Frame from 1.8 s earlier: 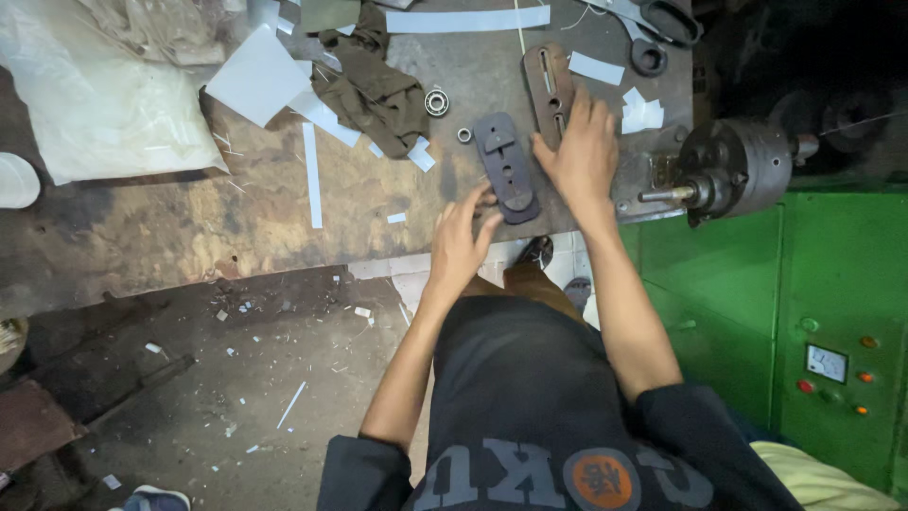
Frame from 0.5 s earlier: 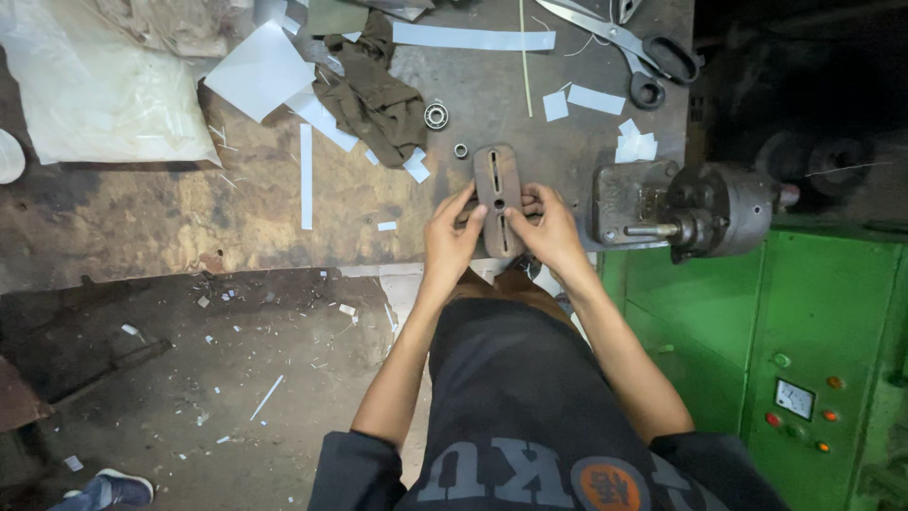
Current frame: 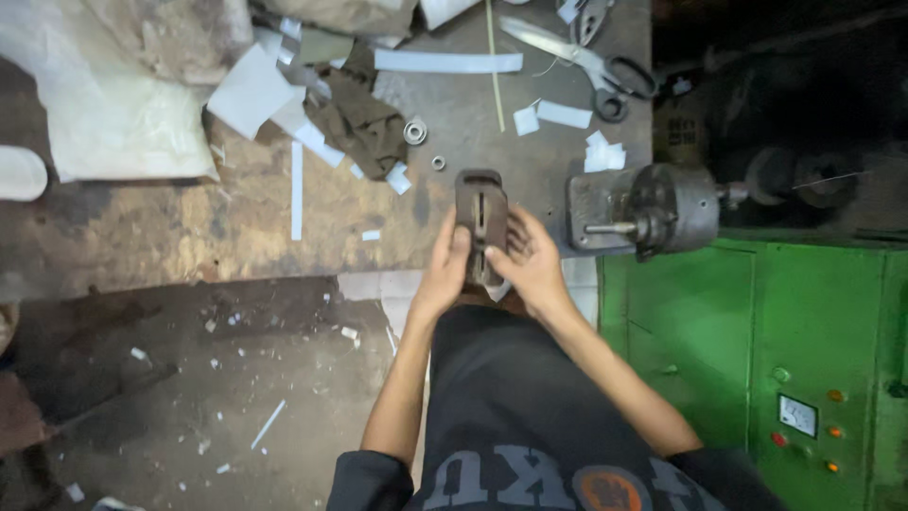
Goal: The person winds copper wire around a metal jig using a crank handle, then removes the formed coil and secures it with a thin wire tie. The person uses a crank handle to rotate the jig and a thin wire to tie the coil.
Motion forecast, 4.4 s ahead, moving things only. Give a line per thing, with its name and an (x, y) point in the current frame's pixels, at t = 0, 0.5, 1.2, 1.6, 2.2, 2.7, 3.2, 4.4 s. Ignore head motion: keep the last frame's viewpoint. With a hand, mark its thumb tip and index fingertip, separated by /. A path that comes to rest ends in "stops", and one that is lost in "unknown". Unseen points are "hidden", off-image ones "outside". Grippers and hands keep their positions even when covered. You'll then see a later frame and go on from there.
brown slotted jig plate: (482, 234) (615, 256) (759, 278) (787, 258) (748, 263) (747, 245) (746, 250) (733, 244)
dark purple jig plate with raised block: (480, 179) (652, 245) (793, 279) (830, 260) (785, 268) (785, 249) (784, 254) (771, 248)
small metal nut: (438, 163) (438, 163) (438, 163) (438, 163) (438, 163) (543, 222) (608, 234) (603, 237)
left hand: (468, 227)/(457, 200) (606, 246)/(636, 218) (767, 263)/(798, 245) (797, 246)/(828, 212) (540, 191)/(539, 152) (655, 250)/(655, 228) (722, 265)/(726, 242) (736, 260)/(743, 241)
right hand: (491, 252)/(509, 208) (586, 286)/(651, 272) (725, 293)/(804, 303) (747, 281)/(822, 294) (705, 269)/(811, 281) (714, 260)/(797, 266) (710, 261)/(793, 273) (702, 260)/(784, 268)

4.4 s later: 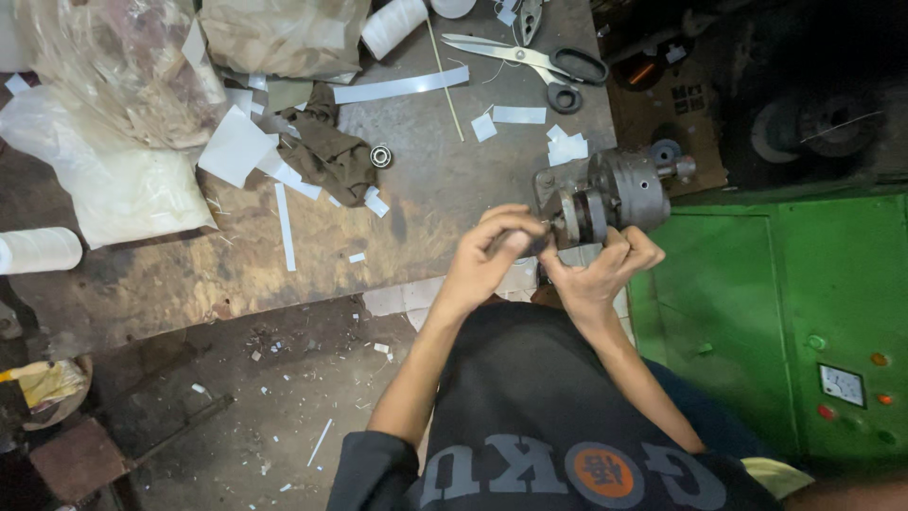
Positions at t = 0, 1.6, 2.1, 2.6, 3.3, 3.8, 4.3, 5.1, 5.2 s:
brown slotted jig plate: (567, 217) hidden hidden (594, 199) (562, 197) (579, 176) (554, 171) (554, 188) (551, 193)
dark purple jig plate with raised block: (596, 216) hidden hidden (622, 200) (593, 201) (631, 178) (604, 158) (599, 179) (596, 183)
small metal nut: (548, 226) hidden hidden (569, 202) (543, 195) (549, 175) hidden hidden hidden
winder crank handle: (684, 168) (684, 168) (684, 168) (684, 168) (684, 168) (684, 168) (743, 97) (701, 107) (686, 114)

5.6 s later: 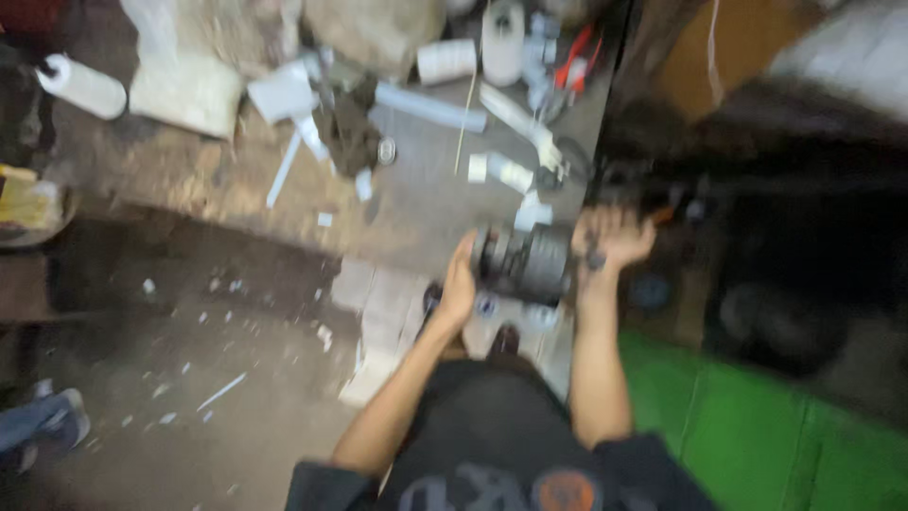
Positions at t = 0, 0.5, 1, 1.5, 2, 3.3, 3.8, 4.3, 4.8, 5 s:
brown slotted jig plate: (480, 255) (492, 249) (506, 255) (502, 252) (510, 260) (511, 271) (509, 260) stops
dark purple jig plate with raised block: (499, 258) (510, 252) (521, 258) (518, 257) (528, 263) (534, 275) (527, 260) stops
winder crank handle: (594, 253) (605, 235) (622, 207) (644, 251) (599, 300) (614, 269) stops
thin copper wire: hidden hidden hidden hidden hidden hidden hidden (472, 299) (468, 246) (468, 249)
left hand: (466, 249)/(481, 234) (475, 237)/(488, 218) (489, 234)/(485, 208) (493, 230)/(489, 202) (493, 237)/(488, 206) (495, 262)/(509, 247) (477, 286)/(483, 268) (440, 307)/(454, 290) (462, 254)/(463, 245) (460, 283)/(464, 264)
right hand: (651, 215)/(624, 222) (627, 205)/(604, 215) (667, 168)/(640, 174) (713, 253)/(682, 256) (594, 346)/(600, 328) (654, 341)/(651, 324) (615, 430)/(607, 428) (491, 307)/(492, 289) (475, 245)/(480, 233) (467, 233)/(477, 224)

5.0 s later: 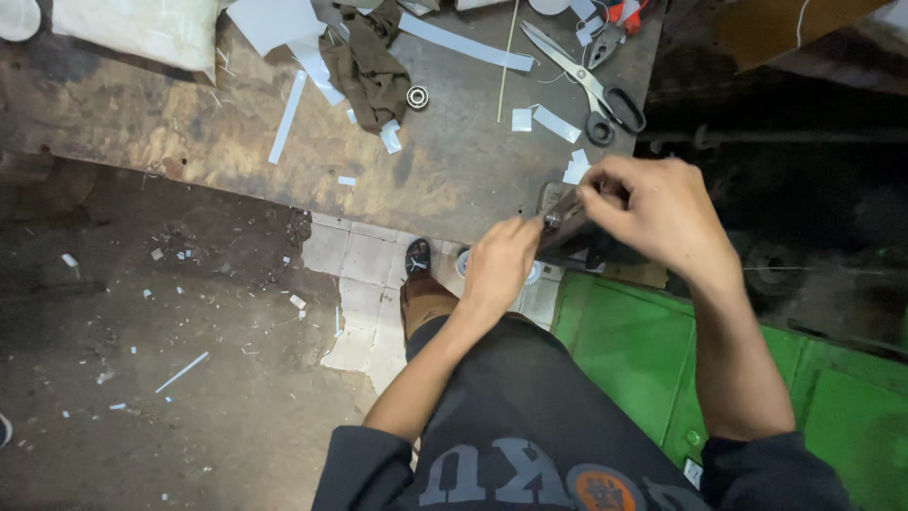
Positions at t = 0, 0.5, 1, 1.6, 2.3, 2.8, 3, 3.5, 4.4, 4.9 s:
brown slotted jig plate: (567, 214) (567, 214) (567, 214) (567, 214) (589, 214) (576, 221) (571, 192) (559, 186) (569, 198) (573, 194)
dark purple jig plate with raised block: (616, 222) (616, 222) (616, 222) (616, 222) (624, 219) (600, 227) (593, 200) (577, 190) (593, 203) (598, 200)
winder crank handle: (713, 236) (713, 236) (713, 236) (713, 236) (713, 236) (713, 236) (713, 236) (676, 194) (727, 152) (683, 235)
thin copper wire: (562, 207) (563, 205) (540, 193) (572, 168) (577, 237) (552, 288) (557, 262) (551, 246) (568, 190) (577, 186)
left hand: (535, 243)/(543, 222) (550, 216)/(554, 199) (545, 211)/(537, 171) (550, 169)/(554, 163) (572, 186)/(575, 186) (547, 281)/(557, 251) (545, 270)/(554, 265) (536, 277)/(542, 279) (526, 284)/(530, 291) (536, 285)/(540, 293)
right hand: (582, 191)/(590, 180) (576, 211)/(576, 194) (552, 187)/(560, 175) (633, 152)/(638, 134) (564, 295)/(572, 287) (533, 307)/(536, 293) (573, 299)/(570, 282) (655, 209)/(664, 201) (759, 137)/(773, 124) (671, 292)/(672, 273)

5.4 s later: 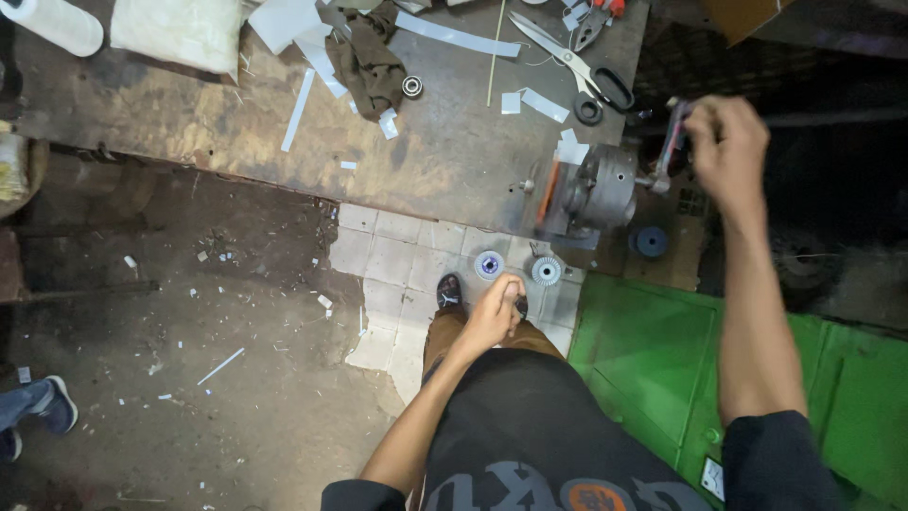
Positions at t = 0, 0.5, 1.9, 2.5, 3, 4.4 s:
winder crank handle: (670, 143) (656, 221) (660, 148) (642, 219) (693, 137) (657, 188)
right hand: (696, 122)/(701, 111) (656, 287)/(665, 271) (674, 127)/(681, 124) (631, 259)/(634, 253) (734, 139)/(748, 135) (638, 207)/(642, 195)

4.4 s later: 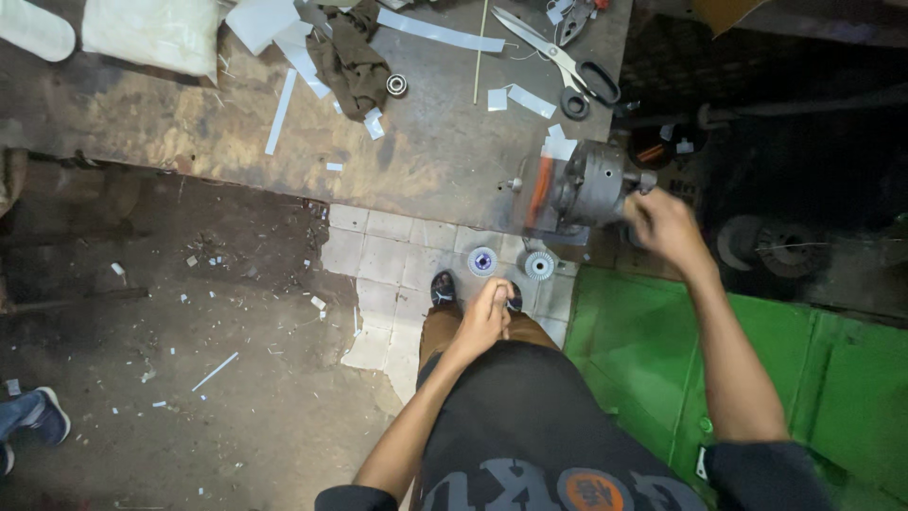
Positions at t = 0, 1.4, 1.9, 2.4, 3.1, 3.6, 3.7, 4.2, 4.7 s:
winder crank handle: (641, 192) (658, 188) (630, 147) (640, 217) (667, 133) (629, 202) (634, 180) (658, 171) (634, 178)
right hand: (625, 211)/(628, 199) (681, 226)/(688, 222) (638, 135)/(647, 132) (641, 278)/(649, 269) (700, 124)/(721, 111) (617, 233)/(623, 222) (629, 195)/(629, 182) (691, 185)/(700, 176) (627, 200)/(626, 186)

